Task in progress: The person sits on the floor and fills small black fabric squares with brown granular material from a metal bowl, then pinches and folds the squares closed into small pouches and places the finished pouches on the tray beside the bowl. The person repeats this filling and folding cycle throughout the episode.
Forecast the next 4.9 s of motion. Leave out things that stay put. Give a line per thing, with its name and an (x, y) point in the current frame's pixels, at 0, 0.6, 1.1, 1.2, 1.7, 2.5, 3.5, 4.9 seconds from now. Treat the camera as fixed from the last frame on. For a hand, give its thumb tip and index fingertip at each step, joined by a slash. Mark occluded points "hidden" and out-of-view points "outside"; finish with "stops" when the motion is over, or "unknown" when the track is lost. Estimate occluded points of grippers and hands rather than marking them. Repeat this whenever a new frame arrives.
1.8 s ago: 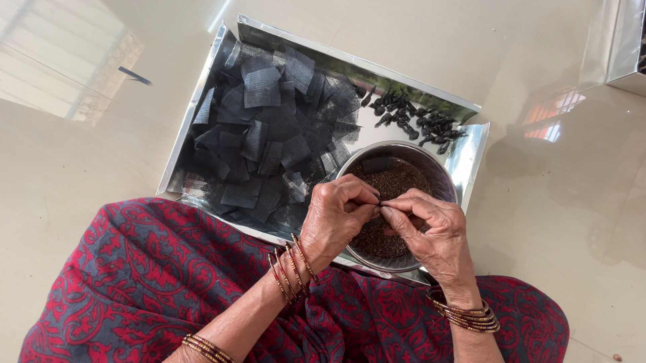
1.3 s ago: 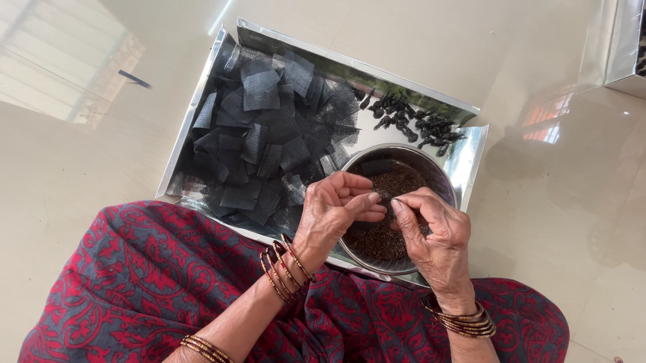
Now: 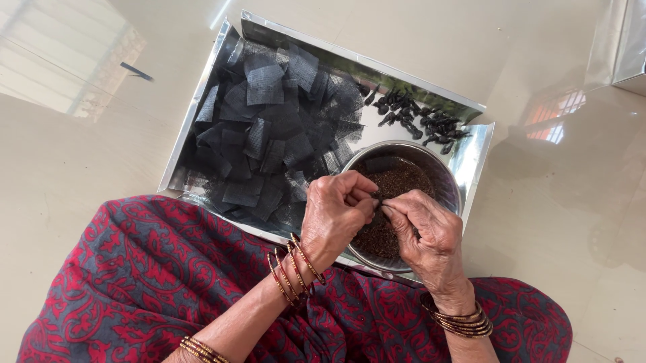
small black fabric pouch: (378, 201) (381, 203) (381, 202) (382, 198) (382, 205) (397, 216) (394, 207) (385, 196)
left hand: (372, 199)/(374, 190) (374, 200)/(376, 188) (373, 200)/(377, 182) (375, 199)/(378, 182) (373, 195)/(374, 179) (392, 211)/(394, 202) (390, 201)/(392, 202) (386, 194)/(385, 195)
right hand: (385, 208)/(388, 202) (386, 207)/(389, 203) (388, 205)/(389, 197) (387, 205)/(389, 197) (386, 205)/(388, 197) (394, 199)/(397, 197) (409, 188)/(414, 185) (385, 209)/(390, 181)

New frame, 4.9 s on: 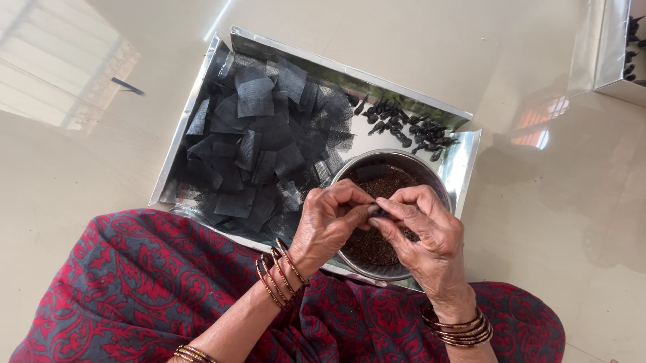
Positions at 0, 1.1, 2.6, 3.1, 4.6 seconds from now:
small black fabric pouch: (374, 210) (379, 211) (387, 214) (390, 213) (385, 208)
right hand: (374, 223)/(378, 196) (386, 212)/(385, 205) (392, 209)/(395, 206) (404, 210)/(398, 204) (391, 213)/(396, 203)

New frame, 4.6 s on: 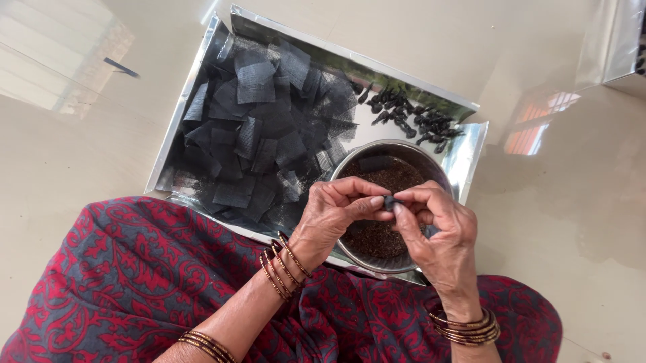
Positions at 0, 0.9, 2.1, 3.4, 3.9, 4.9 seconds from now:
small black fabric pouch: (389, 203) (386, 207) (383, 199) (392, 216) (391, 214) (384, 220)
left hand: (377, 199)/(384, 195) (376, 202)/(383, 198) (371, 197)/(376, 194) (379, 220)/(390, 206) (382, 216)/(388, 208) (368, 218)/(373, 210)
right hand: (396, 207)/(400, 198) (392, 212)/(396, 197) (402, 202)/(404, 190) (404, 209)/(404, 210) (406, 206)/(401, 207) (403, 213)/(397, 213)

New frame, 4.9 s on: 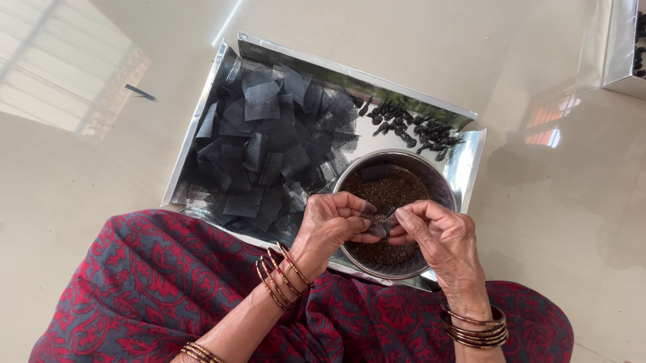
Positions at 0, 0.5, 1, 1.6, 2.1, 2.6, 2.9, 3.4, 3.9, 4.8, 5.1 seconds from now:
left hand: (367, 220)/(372, 212) (368, 217)/(370, 210) (367, 217)/(369, 212) (367, 217)/(372, 214) (365, 218)/(374, 216) (368, 219)/(372, 219) (366, 219)/(370, 217) (366, 234)/(373, 211) (369, 234)/(367, 209) (375, 233)/(378, 224) (377, 233)/(380, 222)
right hand: (400, 213)/(396, 214) (399, 215)/(398, 209) (388, 223)/(387, 224) (396, 220)/(389, 221) (394, 221)/(391, 227) (393, 219)/(388, 220) (396, 222)/(393, 216) (398, 220)/(395, 214) (399, 218)/(399, 215) (400, 224)/(404, 216) (398, 229)/(398, 219)

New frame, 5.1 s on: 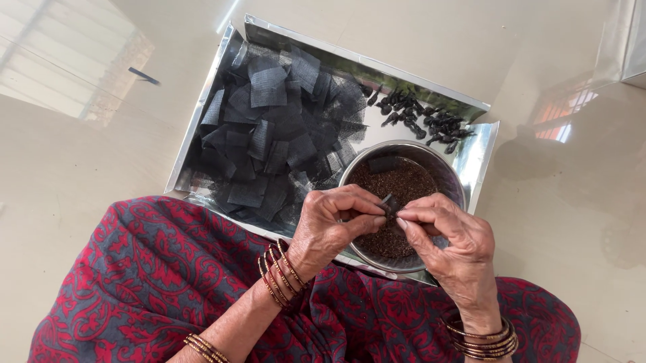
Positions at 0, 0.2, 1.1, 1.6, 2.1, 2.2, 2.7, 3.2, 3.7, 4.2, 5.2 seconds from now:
small black fabric pouch: (391, 212) (392, 217) (393, 218) (393, 229) (381, 227) (380, 226) (373, 220) (371, 215) (374, 221) (376, 220) (365, 209)
left hand: (381, 226)/(384, 215) (380, 224)/(384, 213) (382, 231)/(382, 224) (378, 237)/(381, 234) (372, 230)/(374, 222) (370, 230)/(371, 219) (361, 222)/(367, 209) (360, 221)/(365, 203) (357, 208)/(359, 195) (367, 216)/(372, 210) (361, 206)/(361, 201)
right hand: (402, 222)/(403, 213) (390, 245)/(394, 215) (398, 226)/(406, 216) (399, 236)/(398, 208) (389, 237)/(390, 226) (390, 235)/(390, 225) (380, 234)/(378, 226) (377, 230)/(374, 210) (379, 221)/(380, 215) (379, 222)/(380, 213) (367, 206)/(367, 203)

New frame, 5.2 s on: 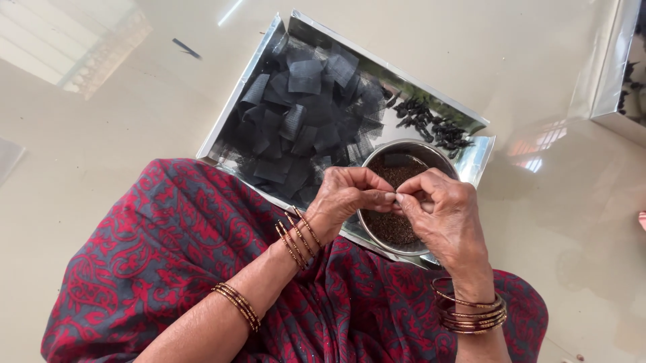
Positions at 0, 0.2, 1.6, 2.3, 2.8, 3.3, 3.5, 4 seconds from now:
small black fabric pouch: (395, 199) (395, 196) (398, 233) (408, 242) (402, 244) (409, 243) (412, 237) (416, 232)
left hand: (390, 196)/(389, 192) (392, 200)/(393, 191) (389, 230)/(392, 227) (404, 245)/(401, 238) (392, 238)/(394, 236) (401, 245)/(404, 240) (400, 241)/(408, 238) (405, 232)/(402, 230)
right hand: (399, 195)/(399, 193) (400, 197)/(399, 193) (399, 239)/(398, 222) (419, 240)/(414, 248) (405, 252)/(408, 250) (424, 238)/(419, 249) (421, 239)/(415, 244) (423, 236)/(425, 221)

